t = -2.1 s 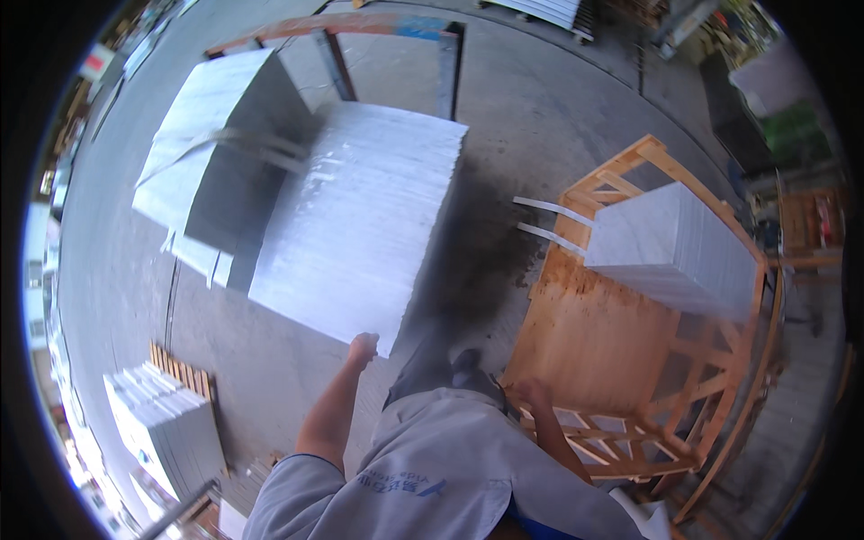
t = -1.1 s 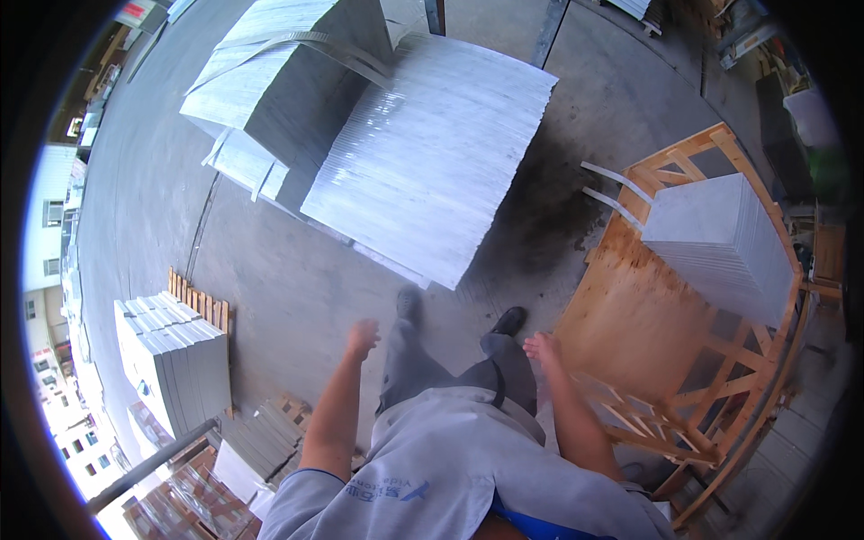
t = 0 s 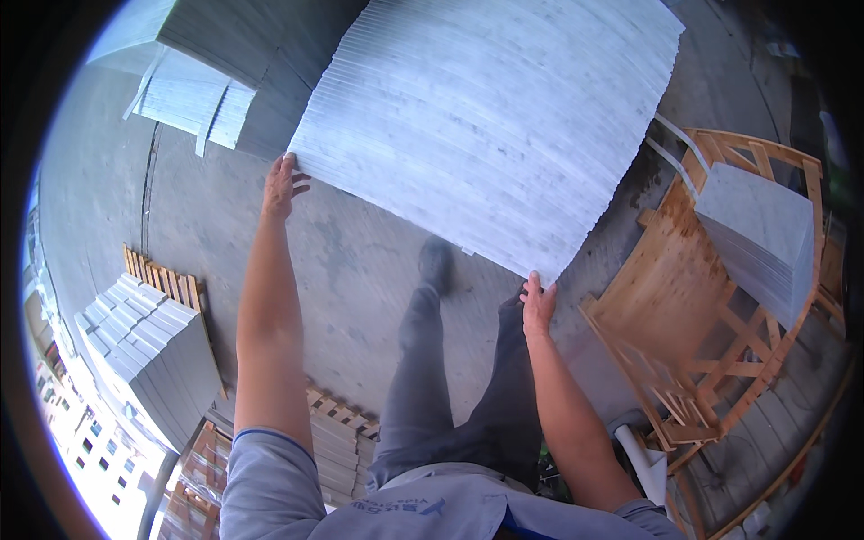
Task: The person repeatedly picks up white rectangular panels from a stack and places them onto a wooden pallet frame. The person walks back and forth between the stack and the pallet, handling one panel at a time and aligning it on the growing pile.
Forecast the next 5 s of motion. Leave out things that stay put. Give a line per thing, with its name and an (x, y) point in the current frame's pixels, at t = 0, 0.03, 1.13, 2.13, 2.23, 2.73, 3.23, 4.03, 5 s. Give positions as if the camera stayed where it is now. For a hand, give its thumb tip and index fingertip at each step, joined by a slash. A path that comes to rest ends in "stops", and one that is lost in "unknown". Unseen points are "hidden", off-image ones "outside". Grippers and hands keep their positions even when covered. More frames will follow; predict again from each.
bundle of white marble panels: (412, 223) (412, 223) (411, 238) (421, 267) (430, 276) (520, 372) (569, 392) (665, 301) (701, 249)
left hand: (292, 154)/(296, 154) (292, 154)/(296, 154) (280, 172)/(286, 173) (348, 237)/(344, 242) (359, 249)/(354, 252) (461, 330)/(458, 331) (572, 348)/(559, 346) (695, 251)/(681, 241) (703, 205)/(693, 202)
right hand: (534, 275)/(541, 279) (534, 275)/(542, 279) (538, 291)/(534, 295) (505, 298)/(507, 311) (519, 313)/(515, 322) (576, 422)/(567, 431) (573, 458)/(558, 459) (622, 404)/(593, 409) (703, 330)/(682, 337)

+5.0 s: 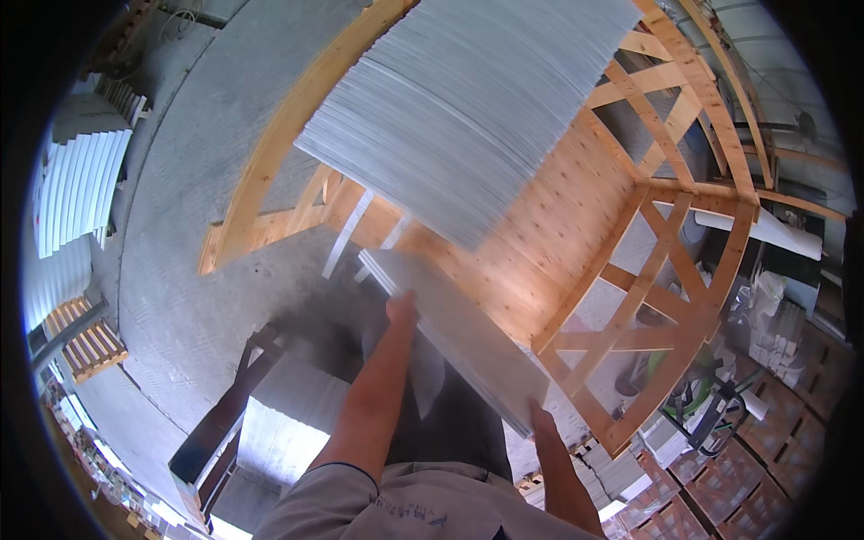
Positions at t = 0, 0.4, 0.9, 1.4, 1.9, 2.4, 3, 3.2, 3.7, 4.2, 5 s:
bundle of white marble panels: (456, 335) (442, 322) (397, 297) (357, 265) (359, 270) (356, 274) (367, 260) (371, 253) (373, 250) (380, 225) (357, 199)
left hand: (410, 287)/(409, 292) (403, 283)/(397, 283) (363, 297)/(365, 300) (284, 234)/(297, 239) (302, 253)/(297, 256) (305, 262)/(305, 266) (307, 232)/(310, 241) (310, 221)/(311, 231) (309, 214)/(312, 224) (325, 176)/(329, 182) (337, 168)/(317, 181)
right hand: (530, 397)/(529, 410) (498, 393)/(495, 400) (455, 371)/(456, 370) (418, 304)/(412, 310) (415, 302)/(410, 310) (412, 302)/(417, 319) (426, 279)/(422, 295) (429, 276)/(424, 284) (436, 267)/(421, 276) (477, 332)/(463, 344) (502, 402)/(487, 404)

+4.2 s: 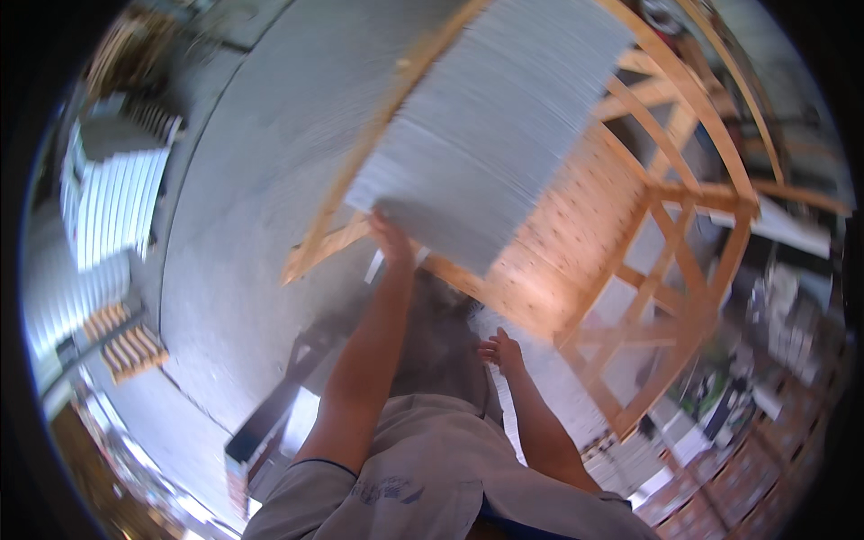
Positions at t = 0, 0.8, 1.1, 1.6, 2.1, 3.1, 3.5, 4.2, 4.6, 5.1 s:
bundle of white marble panels: (419, 240) (398, 219) (398, 219) (407, 220) (411, 218) (403, 214) (403, 214) hidden hidden hidden
left hand: (375, 207)/(376, 208) (383, 198)/(366, 207) (405, 216)/(386, 206) (391, 237)/(382, 225) (397, 231)/(388, 219) (375, 253)/(373, 258) (397, 378)/(397, 380) (430, 452)/(434, 452) (474, 472)/(477, 467) (502, 482)/(504, 476)
right hand: (500, 326)/(488, 337) (522, 387)/(509, 389) (504, 397)/(492, 396) (475, 403)/(464, 401) (478, 398)/(467, 395) (552, 395)/(543, 396) (564, 394)/(559, 396) (553, 398)/(551, 396) (546, 377)/(550, 382) (537, 397)/(543, 400)

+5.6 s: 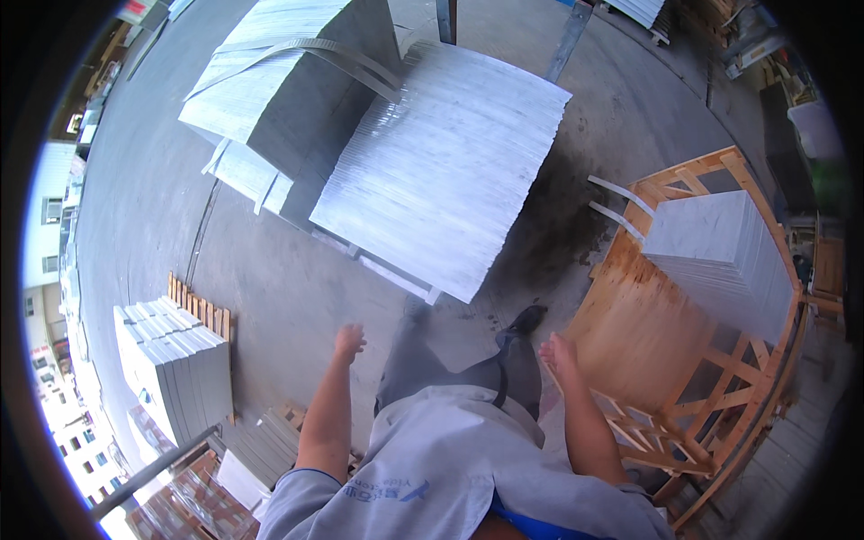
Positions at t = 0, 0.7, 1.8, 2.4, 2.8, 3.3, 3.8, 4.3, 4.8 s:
single white marble panel: hidden (387, 272) (386, 269) (385, 268) (384, 270) (382, 272) (379, 287) (381, 292) (407, 337)
left hand: (360, 325)/(362, 327) (313, 227)/(312, 231) (312, 216)/(315, 220) (313, 215)/(315, 220) (312, 216)/(314, 221) (311, 219)/(314, 226) (321, 243)/(314, 246) (373, 289)/(373, 292) (375, 333)/(377, 334)
right hand: (553, 335)/(548, 339) (469, 290)/(483, 298) (462, 292)/(480, 304) (462, 291)/(477, 305) (462, 293)/(477, 305) (462, 296)/(475, 309) (464, 317)/(464, 324) (450, 336)/(448, 341) (483, 355)/(472, 359)

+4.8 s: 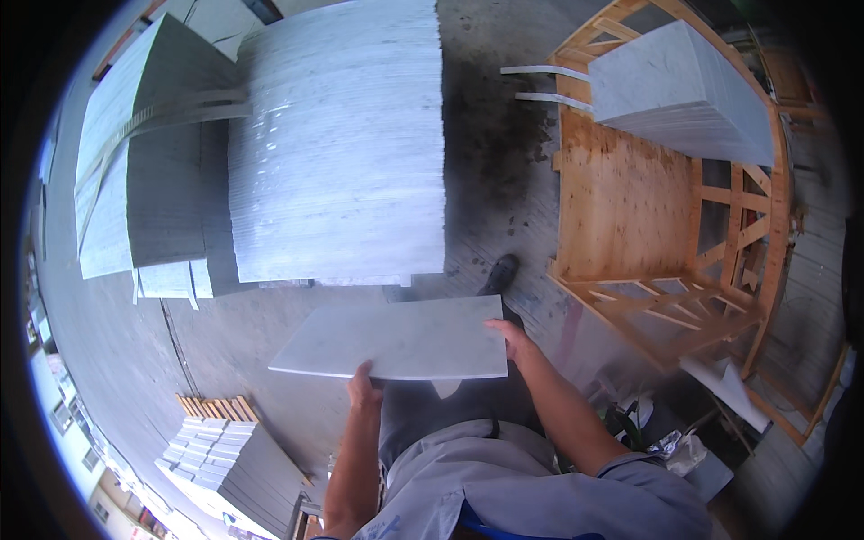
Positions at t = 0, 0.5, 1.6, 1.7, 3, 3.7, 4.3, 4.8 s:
single white marble panel: (402, 340) (517, 330) (592, 182) (590, 177) (606, 85) (610, 71) (623, 72) (646, 84)
left hand: (366, 360)/(371, 358) (472, 359)/(474, 353) (628, 167)/(615, 172) (627, 157)/(615, 163) (613, 42)/(611, 45) (631, 26)/(625, 30) (643, 23)/(637, 29) (556, 10)/(551, 18)
right hand: (488, 319)/(479, 326) (602, 327)/(591, 324) (655, 239)/(659, 231) (652, 234)/(656, 226) (647, 70)/(643, 73) (647, 55)/(641, 58) (660, 60)/(656, 61) (676, 68)/(672, 68)

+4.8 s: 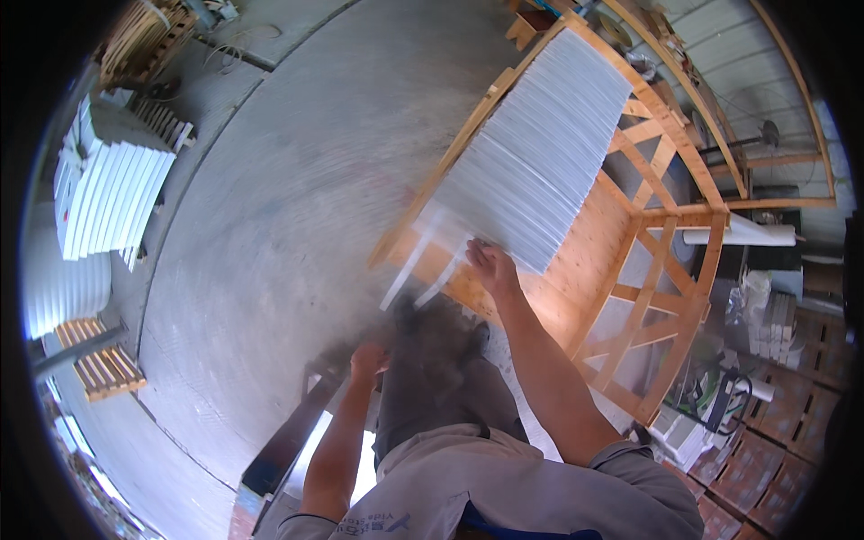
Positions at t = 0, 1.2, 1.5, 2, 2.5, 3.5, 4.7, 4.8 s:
left hand: (375, 344)/(379, 344) (463, 467)/(461, 462) (488, 485)/(487, 480) (528, 494)/(526, 488) (536, 502)/(533, 497) (437, 530)/(438, 523) (457, 517)/(459, 514) (459, 516)/(462, 513)
right hand: (487, 250)/(482, 244) (533, 365)/(530, 362) (524, 405)/(521, 400) (535, 406)/(534, 402) (542, 424)/(541, 419) (498, 468)/(503, 452) (507, 455)/(511, 451) (507, 454)/(512, 451)

